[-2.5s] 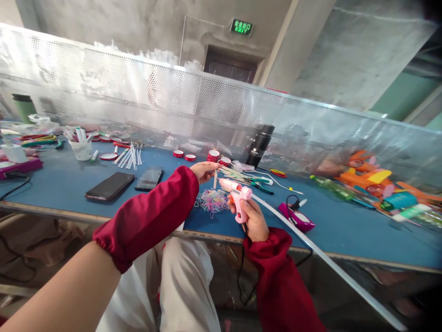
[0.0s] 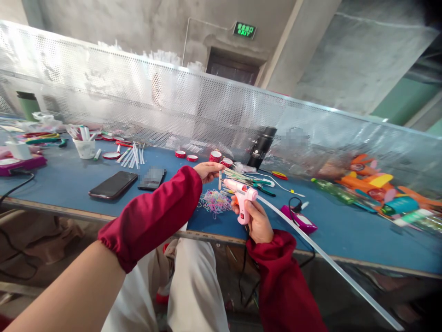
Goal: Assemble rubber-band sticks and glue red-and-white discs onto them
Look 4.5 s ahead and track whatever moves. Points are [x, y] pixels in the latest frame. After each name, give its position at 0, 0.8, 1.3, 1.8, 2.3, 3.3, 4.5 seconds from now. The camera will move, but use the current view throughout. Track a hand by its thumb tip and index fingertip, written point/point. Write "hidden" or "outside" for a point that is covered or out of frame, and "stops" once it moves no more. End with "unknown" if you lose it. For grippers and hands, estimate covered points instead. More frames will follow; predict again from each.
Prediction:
left hand: [224, 167]/[224, 167] [224, 168]/[225, 168] [224, 168]/[224, 168] [223, 167]/[224, 168] [222, 166]/[223, 167] [217, 160]/[218, 162] [221, 167]/[222, 168]

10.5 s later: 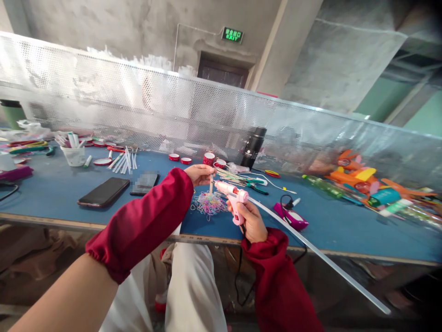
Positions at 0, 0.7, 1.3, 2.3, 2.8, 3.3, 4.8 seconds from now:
pink hot glue gun: [233, 196] [232, 196] [232, 196] [233, 195] [234, 196] [238, 195] [251, 209]
wooden craft stick: [211, 183] [210, 179] [209, 175] [210, 181] [210, 183] [210, 184] [202, 168]
left hand: [216, 170]/[215, 171] [211, 165]/[212, 166] [208, 161]/[210, 162] [212, 168]/[213, 168] [214, 171]/[214, 171] [215, 172]/[214, 173] [204, 155]/[206, 155]
right hand: [237, 203]/[230, 201] [236, 203]/[229, 202] [236, 203]/[229, 202] [237, 203]/[230, 201] [238, 202]/[231, 201] [241, 203]/[232, 200] [260, 210]/[258, 200]

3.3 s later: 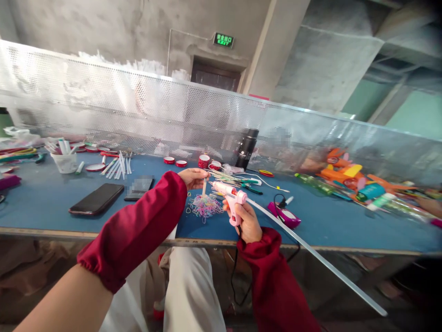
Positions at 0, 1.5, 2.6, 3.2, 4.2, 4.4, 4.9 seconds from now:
pink hot glue gun: [231, 196] [246, 210] hidden hidden hidden hidden [269, 218]
wooden craft stick: [204, 186] [197, 171] [211, 187] [224, 176] [221, 179] stops
red-and-white disc: hidden hidden hidden [179, 186] [182, 185] [184, 185] [207, 182]
left hand: [209, 175]/[208, 175] [198, 158]/[200, 158] [205, 164]/[209, 165] [190, 153]/[189, 152] [180, 187]/[179, 179] [183, 181]/[182, 179] [207, 178]/[201, 176]
right hand: [235, 204]/[226, 201] [254, 210]/[252, 201] [214, 179]/[210, 180] [233, 169]/[229, 169] [228, 173]/[224, 172] [227, 173]/[224, 173] [223, 173]/[222, 176]

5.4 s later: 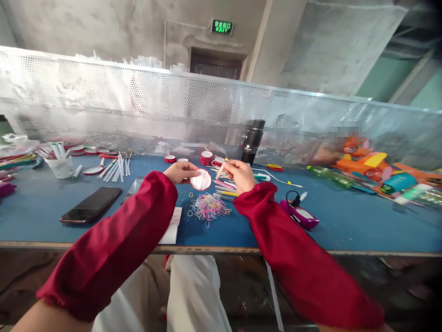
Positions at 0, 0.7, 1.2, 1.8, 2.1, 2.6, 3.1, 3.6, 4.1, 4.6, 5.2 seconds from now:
wooden craft stick: [220, 171] [209, 174] [206, 174] [206, 176] stops
left hand: [202, 173]/[197, 171] [206, 183]/[200, 178] [204, 182]/[198, 177] [205, 182]/[199, 178] [206, 181]/[199, 177] stops
right hand: [223, 161]/[224, 165] [211, 166]/[211, 168] [211, 167]/[210, 172] [209, 169]/[208, 172] [209, 169]/[208, 172] [208, 171]/[208, 173] [207, 171]/[207, 173] [204, 177]/[205, 170] [206, 177]/[208, 168] [205, 175]/[207, 173] [207, 170]/[207, 173]

